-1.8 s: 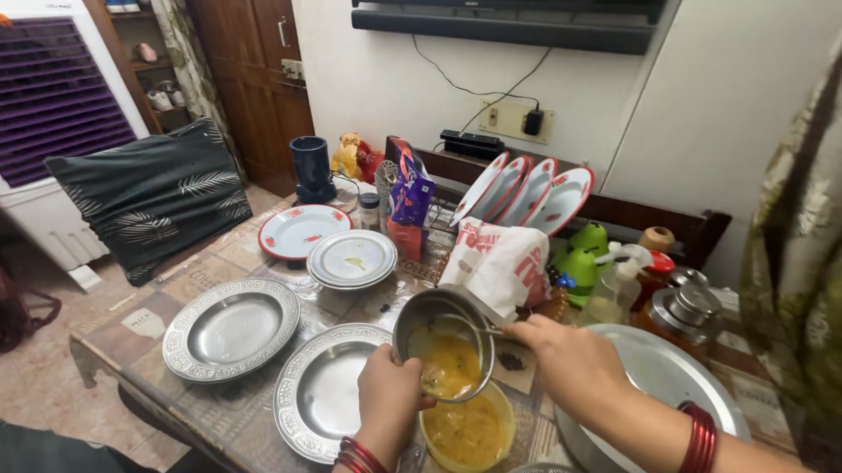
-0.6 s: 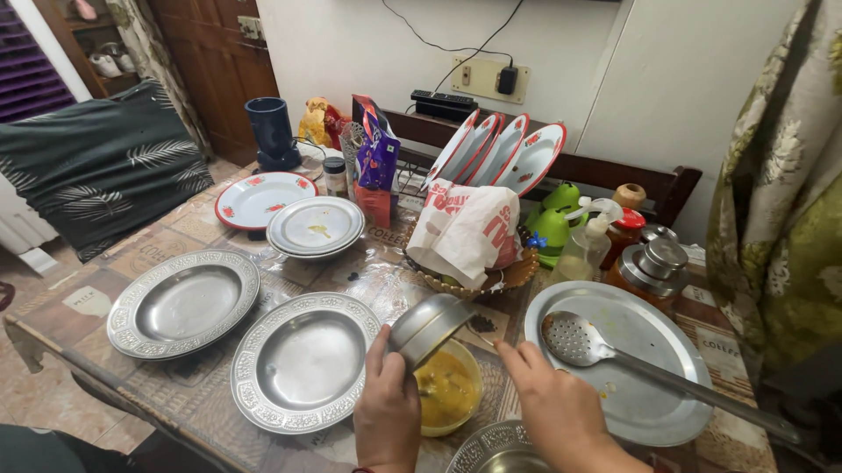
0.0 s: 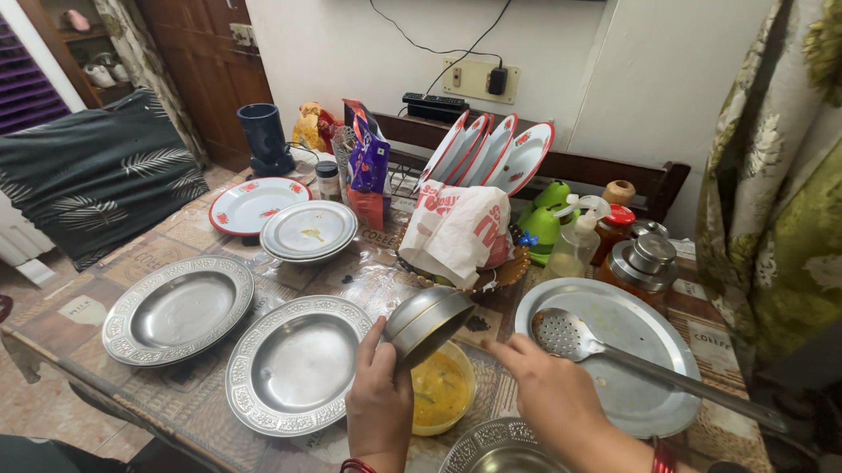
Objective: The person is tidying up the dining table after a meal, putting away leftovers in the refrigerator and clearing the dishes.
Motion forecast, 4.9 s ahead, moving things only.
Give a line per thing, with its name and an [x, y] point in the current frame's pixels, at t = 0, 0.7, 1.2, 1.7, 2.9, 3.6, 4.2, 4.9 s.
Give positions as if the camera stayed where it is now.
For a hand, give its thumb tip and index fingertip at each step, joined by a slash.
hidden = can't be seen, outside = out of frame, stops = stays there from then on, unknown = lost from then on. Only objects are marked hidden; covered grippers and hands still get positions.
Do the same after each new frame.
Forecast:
steel serving bowl: [428, 325] [430, 313] [426, 307] [415, 346] outside outside stops
steel ladle: [471, 344] hidden hidden [516, 394] outside outside stops
left hand: [399, 359]/[394, 357] [405, 351]/[397, 348] [402, 348]/[393, 342] [394, 392]/[386, 406] outside outside outside outside/[494, 463]
right hand: [531, 379]/[489, 339] [528, 363]/[494, 334] [519, 352]/[499, 333] [598, 387]/[579, 374] outside outside outside [567, 463]/[580, 444]

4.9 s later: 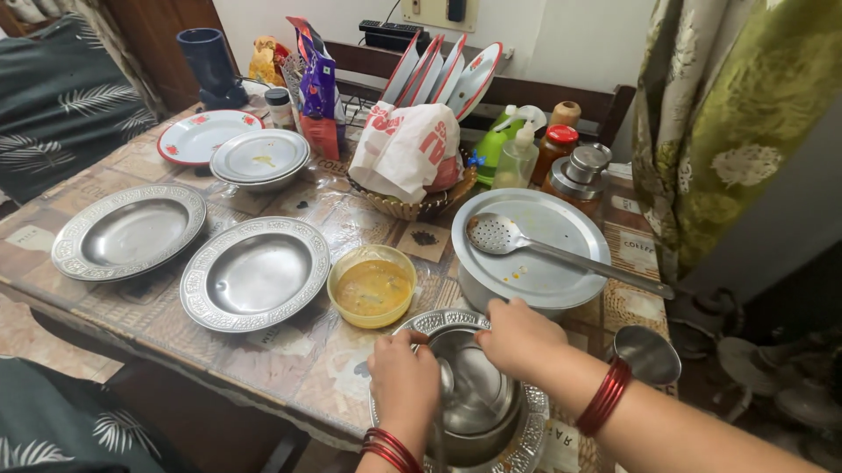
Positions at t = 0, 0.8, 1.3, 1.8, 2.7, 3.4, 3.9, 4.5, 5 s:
yellow plastic container of curry: [372, 286] [373, 268] [369, 277] [367, 237] [631, 187] outside hidden hidden outside
small steel bowl: [470, 381] [449, 371] [449, 371] [449, 371] hidden hidden hidden hidden hidden
steel serving spoon: [439, 401] [442, 378] [442, 378] [442, 378] hidden hidden hidden hidden hidden
left hand: [421, 349]/[421, 343] [371, 276]/[323, 274] [355, 307]/[328, 306] [349, 262]/[325, 244] [639, 194]/[536, 152] outside unknown
right hand: [480, 334]/[496, 322] [418, 277]/[423, 241] [403, 277]/[412, 246] [401, 235]/[422, 208] [689, 145]/[677, 154] outside unknown

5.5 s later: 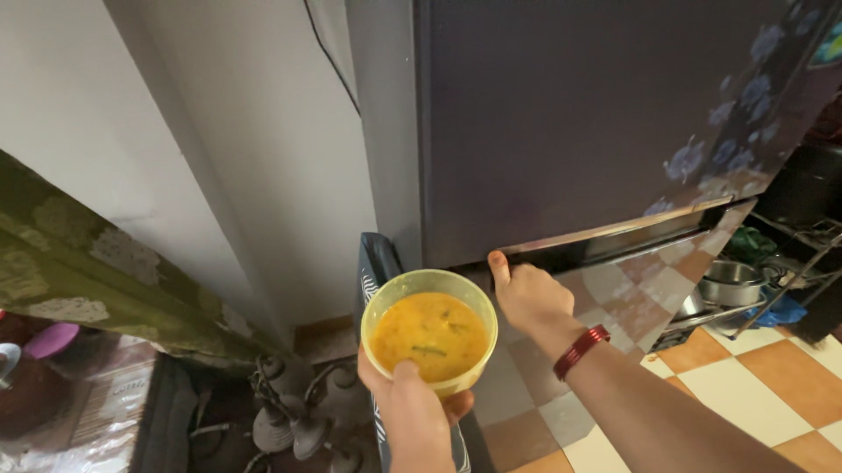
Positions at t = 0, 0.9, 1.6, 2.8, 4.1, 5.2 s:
yellow plastic container of curry: [429, 334] [488, 325] [568, 325] [473, 243] [479, 200] [459, 244]
lower refrigerator door: [579, 352] [662, 347] [736, 392] stops
left hand: [401, 355]/[368, 338] [456, 336]/[432, 319] [549, 334]/[525, 321] [462, 253]/[445, 250] [468, 216]/[452, 210] [444, 256]/[434, 255]
right hand: [496, 251]/[511, 290] [567, 308]/[569, 314] [623, 312]/[617, 300] [503, 259]/[507, 249] [497, 211]/[500, 207] [474, 252]/[477, 251]

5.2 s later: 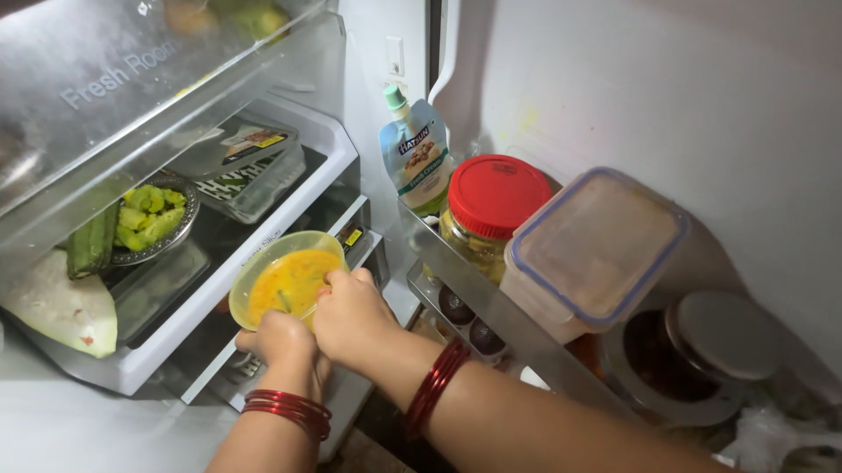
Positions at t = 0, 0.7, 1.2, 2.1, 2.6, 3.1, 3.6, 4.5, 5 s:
yellow plastic container of curry: [289, 281] [313, 299] [307, 310] [328, 270] [329, 277] [321, 286] [320, 283] [313, 224] [297, 231]
left hand: [276, 318]/[257, 321] [305, 333]/[288, 328] [302, 345]/[283, 347] [323, 304]/[307, 293] [327, 308]/[311, 296] [321, 317]/[300, 312] [315, 312]/[296, 301] [262, 255]/[286, 251] [264, 258]/[270, 258]
right hand: [327, 289]/[332, 275] [347, 296]/[349, 290] [349, 298]/[350, 291] [352, 288]/[355, 282] [353, 282]/[359, 268] [352, 291]/[356, 280] [351, 293]/[362, 275] [344, 224]/[356, 222] [324, 231]/[338, 229]

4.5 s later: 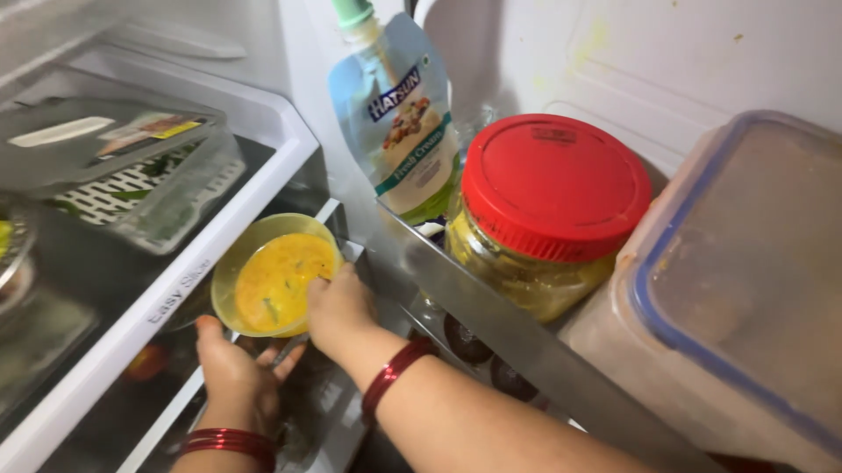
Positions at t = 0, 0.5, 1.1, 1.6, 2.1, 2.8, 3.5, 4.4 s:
yellow plastic container of curry: [276, 276] [257, 280] [281, 253] [273, 249] [224, 301] [224, 301] [224, 301] hidden
lower refrigerator door: [631, 210] [631, 210] [631, 210] [631, 210] [631, 210] outside [761, 255] outside
left hand: [200, 319]/[239, 308] [206, 319]/[217, 315] [233, 304]/[244, 307] [232, 301]/[246, 305] [247, 353]/[276, 336] unknown
right hand: [318, 278]/[335, 273] [292, 281]/[312, 277] [305, 261]/[314, 266] [297, 289]/[311, 280] [238, 367]/[229, 349] unknown

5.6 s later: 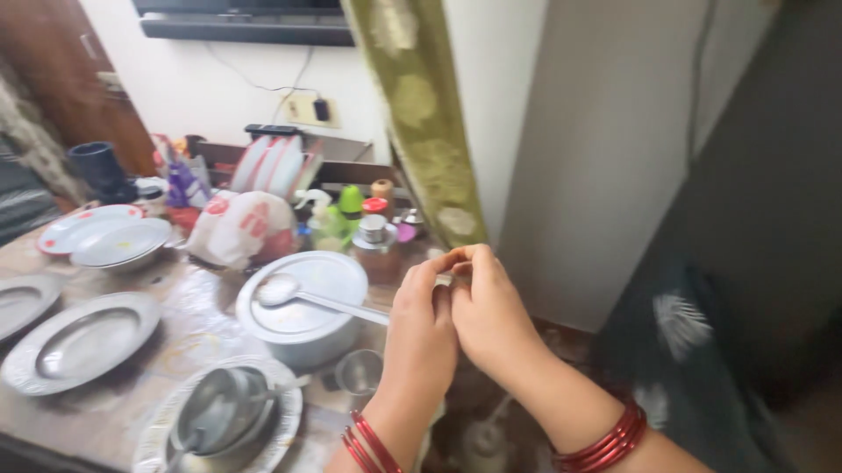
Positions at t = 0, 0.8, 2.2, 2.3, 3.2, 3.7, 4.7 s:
steel serving bowl: [224, 423] [224, 423] [207, 455] outside outside outside hidden
steel ladle: [286, 386] hidden [289, 407] [273, 433] hidden hidden hidden
steel plate with embossed rim: [221, 423] [221, 423] [204, 456] outside outside outside hidden
small steel bowl: [226, 407] [226, 407] [201, 439] [177, 465] outside outside hidden
steel serving spoon: [197, 434] [197, 434] outside outside outside outside hidden
left hand: [445, 283]/[452, 260] [252, 321]/[267, 303] outside outside outside outside [76, 363]/[87, 348]
right hand: [460, 274]/[458, 260] [277, 321]/[279, 302] [180, 432]/[195, 400] [152, 457]/[168, 422] outside outside [76, 351]/[62, 344]

